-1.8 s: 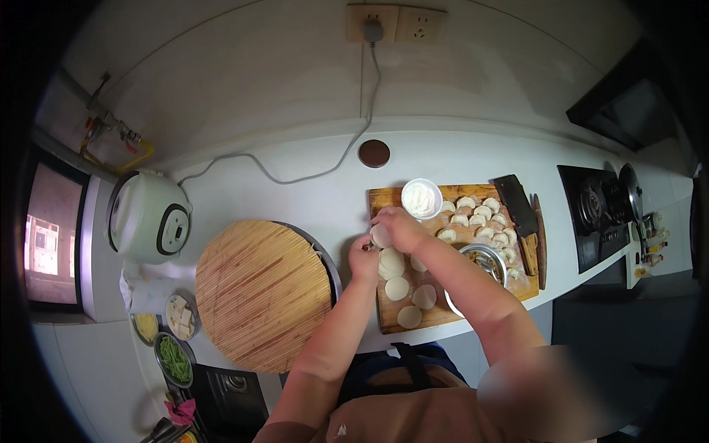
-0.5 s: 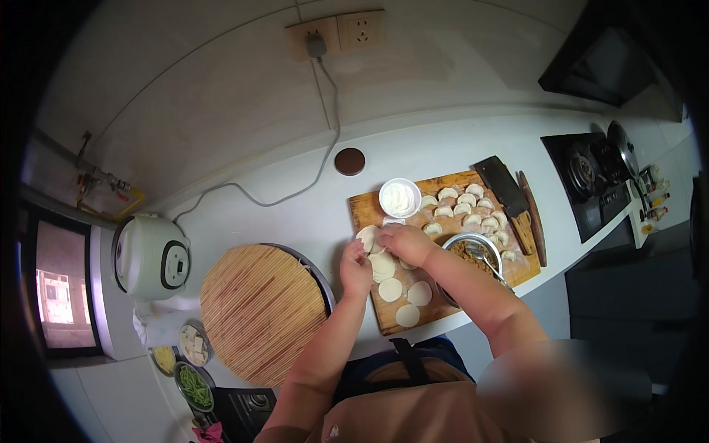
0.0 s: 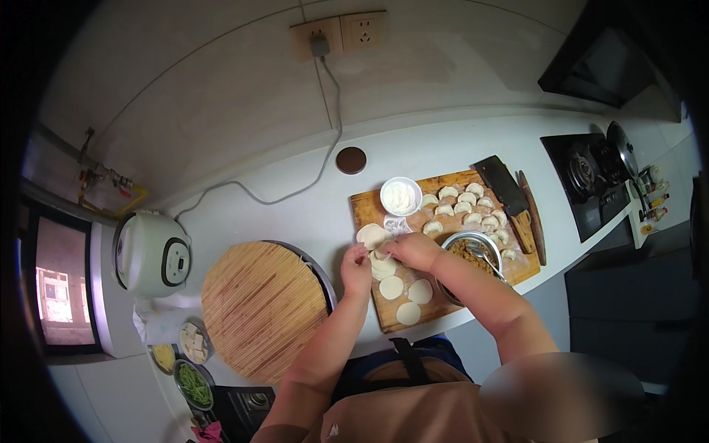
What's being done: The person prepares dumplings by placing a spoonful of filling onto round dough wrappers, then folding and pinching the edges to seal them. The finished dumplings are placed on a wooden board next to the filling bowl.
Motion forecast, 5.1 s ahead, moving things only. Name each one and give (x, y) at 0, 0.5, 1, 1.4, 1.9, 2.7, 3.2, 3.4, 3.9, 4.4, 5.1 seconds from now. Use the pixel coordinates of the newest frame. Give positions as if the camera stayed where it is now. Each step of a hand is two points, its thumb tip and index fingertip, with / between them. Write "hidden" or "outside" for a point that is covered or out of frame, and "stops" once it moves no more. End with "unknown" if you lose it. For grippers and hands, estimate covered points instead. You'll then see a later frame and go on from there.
round dough wrapper (dumpling): (382, 261) (411, 256) (416, 253) (419, 254) (409, 262) (430, 251) (431, 249) (428, 249) (425, 250) stops
metal spoon: (487, 261) (487, 261) (487, 261) (485, 259) (504, 261) (503, 282) (509, 266) (504, 262) (499, 285) (503, 286) (478, 311)
left hand: (366, 258)/(361, 245) (392, 244)/(409, 242) (419, 249)/(420, 240) (421, 246)/(428, 240) (420, 260)/(421, 248) (431, 250)/(437, 237) (433, 247)/(439, 234) (431, 247)/(435, 234) (426, 248)/(431, 235) (429, 249)/(434, 238) (426, 250)/(433, 242)
right hand: (393, 254)/(389, 251) (437, 259)/(434, 250) (496, 295)/(510, 274) (496, 277)/(499, 267) (517, 264)/(512, 263) (520, 273)/(515, 281) (520, 260)/(516, 268) (512, 264)/(511, 266) (504, 293)/(503, 289) (508, 295)/(503, 293) (483, 319)/(482, 314)

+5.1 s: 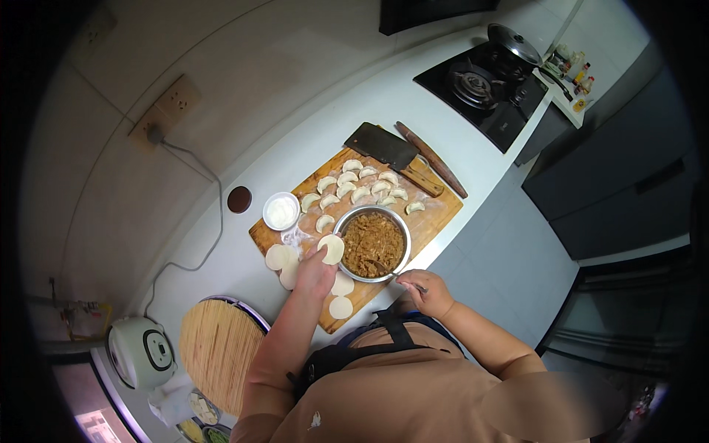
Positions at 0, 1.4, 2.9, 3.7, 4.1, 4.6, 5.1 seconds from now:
round dough wrapper (dumpling): (330, 249) (354, 236) (357, 244) (357, 243) (358, 243) (355, 241) (342, 240)
metal spoon: (399, 278) (392, 244) (399, 249) (401, 236) (400, 233) (395, 236) (406, 223)
left hand: (324, 246)/(330, 234) (331, 228)/(349, 219) (333, 222)/(368, 227) (335, 223)/(366, 222) (336, 224)/(363, 220) (333, 224)/(362, 223) (322, 225)/(345, 222)
right hand: (405, 284)/(400, 280) (404, 252)/(397, 247) (413, 255)/(408, 254) (425, 223)/(417, 231) (427, 220)/(418, 227) (415, 226)/(407, 232) (418, 234)/(409, 225)

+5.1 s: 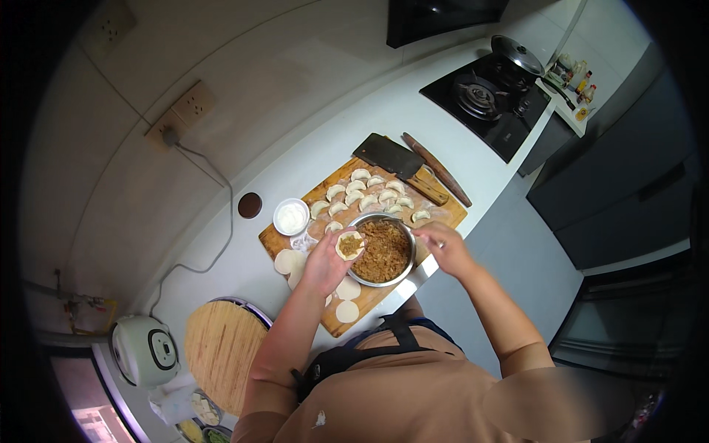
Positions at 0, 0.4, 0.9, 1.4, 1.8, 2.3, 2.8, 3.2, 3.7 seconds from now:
round dough wrapper (dumpling): (350, 245) (344, 250) (355, 257) (357, 257) (355, 257) (357, 257) (357, 257) (360, 259) (365, 262)
metal spoon: (412, 229) (400, 245) (393, 230) stops
left hand: (331, 230)/(354, 228) (352, 269)/(345, 232) (357, 273)/(356, 236) (354, 268)/(358, 237) (353, 267)/(358, 237) (352, 266)/(361, 237) (352, 266)/(360, 237) (354, 270)/(363, 238) (369, 281)/(372, 241)
right hand: (423, 239)/(415, 231) (411, 276)/(404, 254) (387, 270)/(387, 252) (381, 274)/(377, 247) (377, 272)/(373, 249) (382, 265)/(382, 253) (380, 266)/(378, 258) stops

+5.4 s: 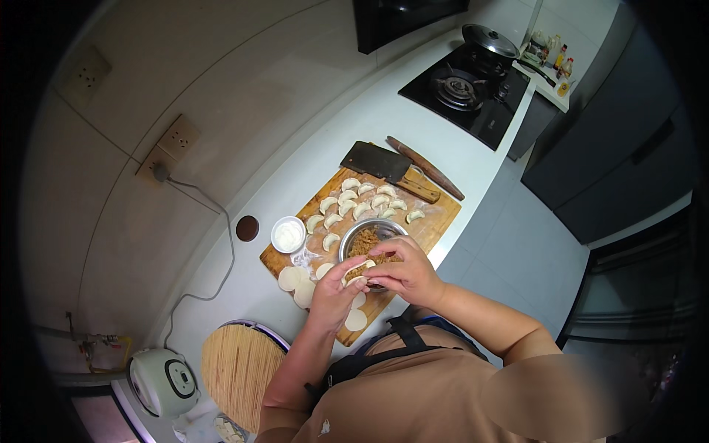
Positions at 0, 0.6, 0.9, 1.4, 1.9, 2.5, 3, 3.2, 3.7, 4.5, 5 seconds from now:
left hand: (363, 281)/(362, 258) (357, 277)/(351, 258) (362, 282)/(355, 260) (361, 283)/(354, 262) (352, 279)/(348, 258) (357, 282)/(353, 260) (360, 281)/(356, 256) (358, 278)/(349, 249) (361, 282)/(353, 249) (367, 286)/(354, 246) (380, 286)/(372, 256)
right hand: (375, 282)/(369, 272) (368, 278)/(366, 264) (366, 275)/(364, 267) (365, 274)/(364, 266) (368, 272)/(363, 255) (373, 273)/(368, 260) (375, 272)/(370, 260) (374, 275)/(367, 253) (372, 278)/(365, 265) (373, 280)/(369, 267) (377, 276)/(374, 265)

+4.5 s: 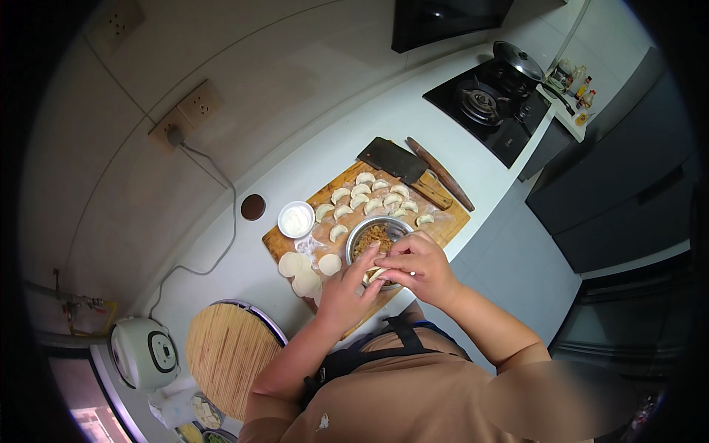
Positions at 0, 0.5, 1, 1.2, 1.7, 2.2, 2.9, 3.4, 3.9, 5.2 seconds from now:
round dough wrapper (dumpling): (377, 274) (379, 276) (380, 278) (376, 271) (380, 275) (380, 274) (381, 279) (373, 268) (370, 266) (360, 255)
left hand: (376, 282)/(369, 240) (389, 285)/(385, 253) (388, 285)/(388, 262) (388, 282)/(391, 261) (387, 282)/(393, 268) (385, 281)/(390, 273) (385, 282)/(389, 273) (376, 271)/(379, 245) (372, 263)/(376, 247) (355, 252)/(364, 240)
right hand: (385, 277)/(383, 264) (390, 273)/(389, 263) (389, 277)/(387, 265) (388, 275)/(385, 258) (386, 274)/(381, 261) (383, 273)/(377, 259) (379, 268)/(378, 265) stops

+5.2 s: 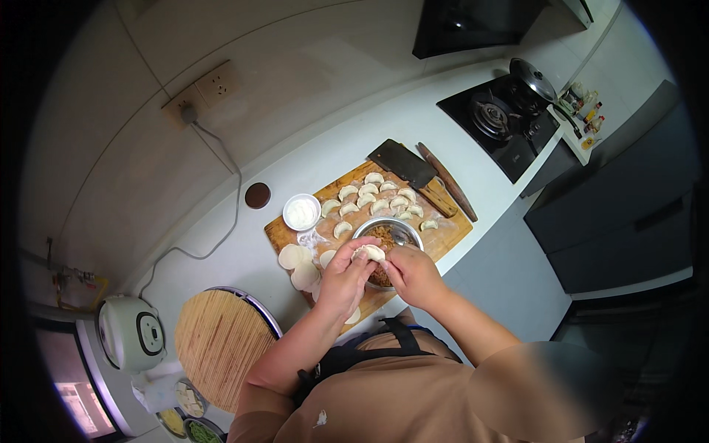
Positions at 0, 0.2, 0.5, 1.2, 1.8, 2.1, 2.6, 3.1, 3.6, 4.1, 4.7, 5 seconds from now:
round dough wrapper (dumpling): (370, 254) (371, 254) (367, 264) (379, 206) (350, 179) stops
left hand: (363, 250)/(372, 239) (352, 246)/(368, 239) (353, 251)/(369, 244) (321, 247)/(324, 241) (275, 281)/(275, 272) (275, 283)/(275, 275) (268, 278)/(269, 274) (265, 278)/(264, 271) (263, 278)/(263, 272) (263, 279)/(264, 271) (269, 278)/(269, 271) (270, 277)/(271, 270)
right hand: (384, 264)/(391, 265) (386, 264)/(391, 262) (371, 262)/(368, 249) (383, 212)/(376, 201) (354, 181)/(351, 175) (353, 178)/(352, 171) (307, 256)/(301, 253) (296, 254)/(290, 251) (294, 254)/(290, 252) (293, 254)/(288, 252) (296, 251)/(289, 248) (296, 248)/(289, 245)

